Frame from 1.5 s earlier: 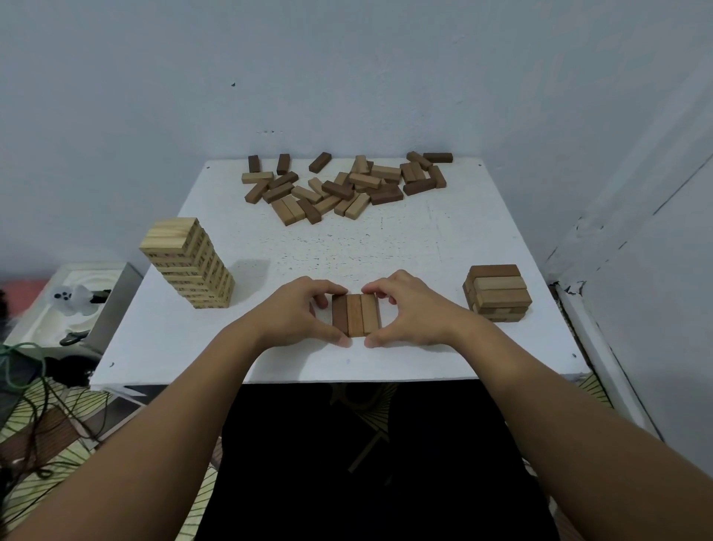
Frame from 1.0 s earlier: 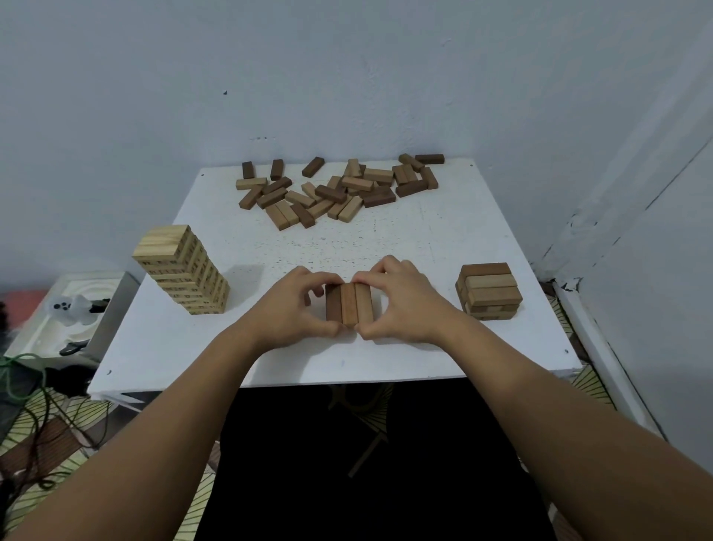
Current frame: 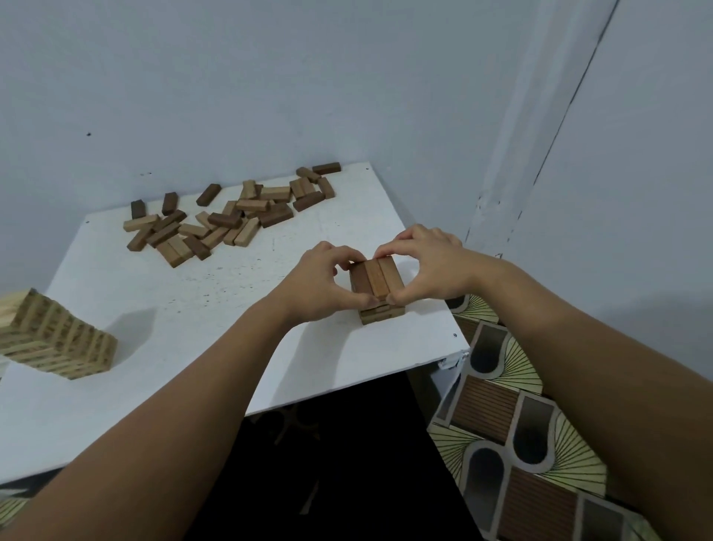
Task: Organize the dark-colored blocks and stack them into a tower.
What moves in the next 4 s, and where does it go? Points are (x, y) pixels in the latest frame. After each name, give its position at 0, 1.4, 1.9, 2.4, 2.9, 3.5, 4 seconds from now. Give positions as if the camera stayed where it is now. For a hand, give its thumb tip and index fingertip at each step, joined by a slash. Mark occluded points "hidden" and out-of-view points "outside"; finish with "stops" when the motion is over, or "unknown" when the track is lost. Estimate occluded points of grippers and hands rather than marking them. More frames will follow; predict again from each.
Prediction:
row of three wooden blocks (dark, tan, light): (242, 232) (242, 232) (242, 232) (237, 233) (234, 248) (243, 306) (247, 324)
left hand: (375, 299)/(367, 257) (332, 304)/(330, 254) (222, 268)/(216, 250) (216, 264)/(209, 252) (216, 272)/(221, 267) (224, 330)/(232, 334) (263, 336)/(219, 312)
right hand: (387, 296)/(371, 252) (393, 287)/(385, 233) (300, 239)/(289, 221) (255, 252)/(226, 232) (254, 259)/(229, 248) (259, 325)/(235, 318) (269, 311)/(262, 294)

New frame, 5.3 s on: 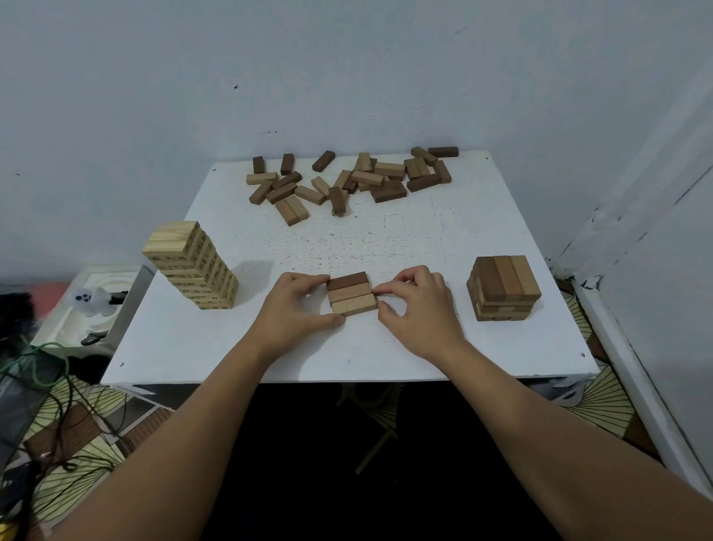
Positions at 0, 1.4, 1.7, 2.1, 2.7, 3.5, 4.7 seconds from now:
row of three wooden blocks (dark, tan, light): (351, 293) (351, 294) (351, 294) (351, 293) (351, 285) (500, 262) (503, 268)
left hand: (344, 317)/(329, 274) (343, 321)/(329, 306) (342, 320)/(322, 300) (344, 317)/(325, 268) (350, 315)/(335, 269) (498, 285)/(486, 243) (501, 294)/(483, 247)
right hand: (379, 300)/(373, 286) (377, 307)/(377, 300) (377, 306)/(378, 296) (375, 305)/(371, 252) (372, 307)/(361, 262) (528, 287)/(512, 235) (538, 297)/(519, 242)

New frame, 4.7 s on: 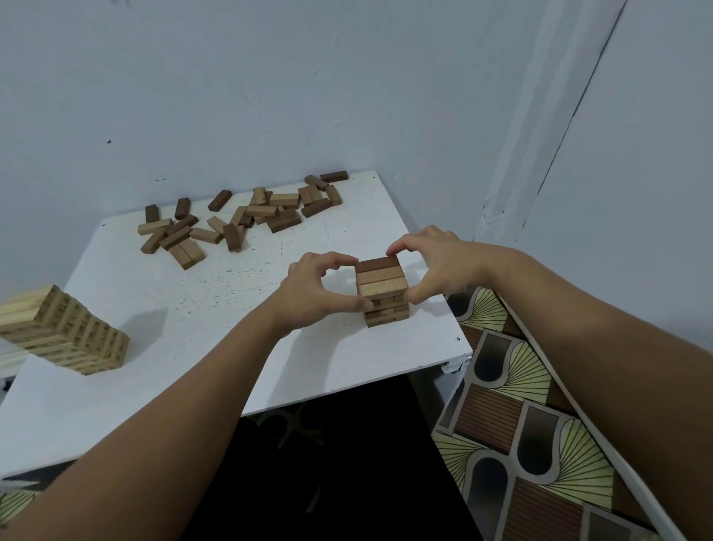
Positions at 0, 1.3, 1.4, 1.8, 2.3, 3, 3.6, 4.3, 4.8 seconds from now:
row of three wooden blocks (tan, light, dark): (187, 253) (185, 251) (187, 252) (211, 263) (247, 316) (252, 328) (252, 329) (256, 337) (262, 343)
left hand: (371, 301)/(358, 261) (200, 266)/(195, 253) (199, 266)/(197, 254) (207, 272)/(217, 268) (240, 324)/(255, 321) (270, 337)/(240, 316) (247, 354)/(240, 308) (259, 365)/(238, 307) (252, 369)/(253, 323)
right hand: (406, 297)/(387, 250) (239, 256)/(226, 227) (237, 254)/(227, 232) (242, 274)/(239, 268) (260, 333)/(255, 320) (280, 334)/(274, 288) (280, 333)/(274, 314) (269, 349)/(271, 304) (263, 365)/(264, 316)

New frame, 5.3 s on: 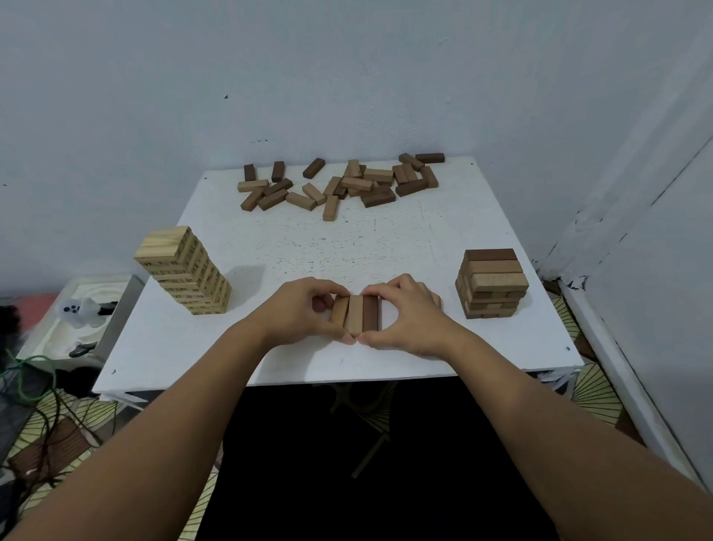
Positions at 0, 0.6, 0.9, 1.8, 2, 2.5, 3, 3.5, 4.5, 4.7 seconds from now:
row of three wooden blocks (tan, light, dark): (354, 315) (355, 315) (351, 300) (497, 259) (499, 260) (496, 262) stops
left hand: (354, 340)/(350, 297) (353, 340)/(352, 293) (346, 324)/(348, 276) (500, 280)/(492, 237) (508, 283)/(492, 241) (491, 293)/(485, 249) (486, 291)/(483, 250) (493, 288)/(487, 244) (375, 199)/(367, 191) (376, 195)/(377, 192)
right hand: (359, 335)/(360, 290) (358, 335)/(359, 288) (356, 324)/(354, 273) (513, 282)/(504, 232) (514, 282)/(504, 235) (513, 284)/(501, 238) (507, 284)/(498, 239) (507, 287)/(497, 239) (431, 194)/(427, 182) (419, 205)/(411, 185)

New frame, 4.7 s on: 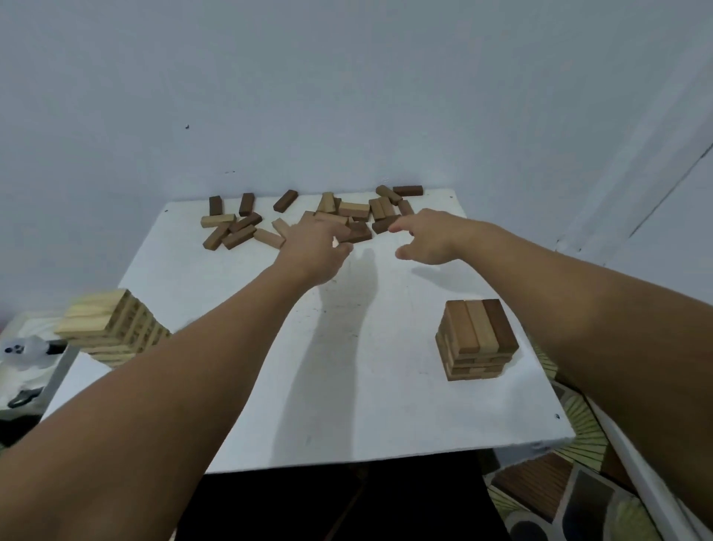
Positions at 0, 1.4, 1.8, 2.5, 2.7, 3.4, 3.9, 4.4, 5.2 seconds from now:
row of three dark brown wooden blocks: hidden (410, 207) (426, 228) (365, 281) (338, 296) (315, 369) stops
left hand: (349, 240)/(350, 235) (426, 223)/(408, 222) (439, 247)/(423, 239) (360, 291)/(354, 291) (324, 307)/(325, 313) (316, 381)/(307, 366) (284, 381)/(311, 346) (317, 393)/(316, 340) (301, 399)/(291, 378)
right hand: (395, 250)/(387, 226) (432, 204)/(416, 193) (430, 226)/(430, 212) (385, 276)/(384, 269) (361, 296)/(360, 284) (331, 378)/(336, 356) (341, 381)/(351, 323) (351, 380)/(349, 349) (347, 382)/(346, 370)

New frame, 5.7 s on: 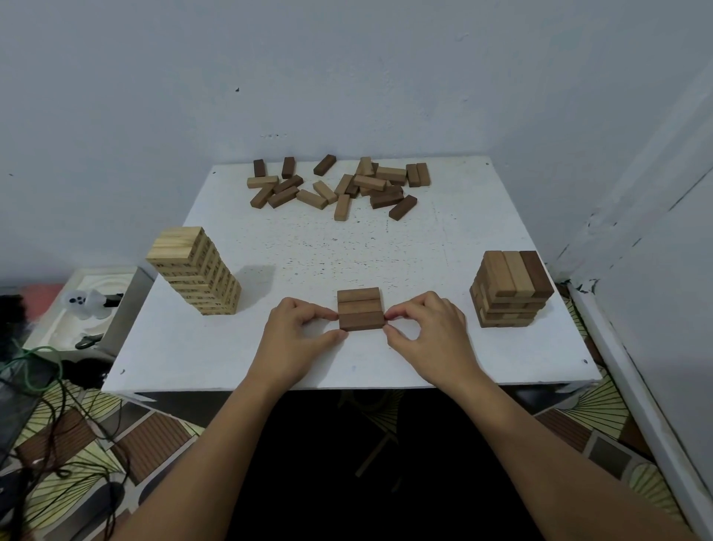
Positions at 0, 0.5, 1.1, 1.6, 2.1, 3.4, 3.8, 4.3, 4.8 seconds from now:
row of three dark brown wooden blocks: (360, 309) (360, 309) (361, 308) (360, 262) (497, 248) (527, 266) stops
left hand: (344, 331)/(339, 314) (344, 333)/(333, 310) (346, 330)/(347, 286) (345, 290)/(346, 243) (480, 276)/(478, 235) (527, 262)/(474, 225) (521, 252)/(481, 234) (523, 257)/(482, 237) (526, 274)/(478, 225)
right hand: (386, 325)/(385, 313) (385, 323)/(386, 305) (375, 326)/(370, 281) (376, 285)/(369, 239) (521, 271)/(503, 219) (566, 261)/(558, 240) (575, 262)/(554, 238) (566, 264)/(543, 241) (565, 262)/(549, 221)

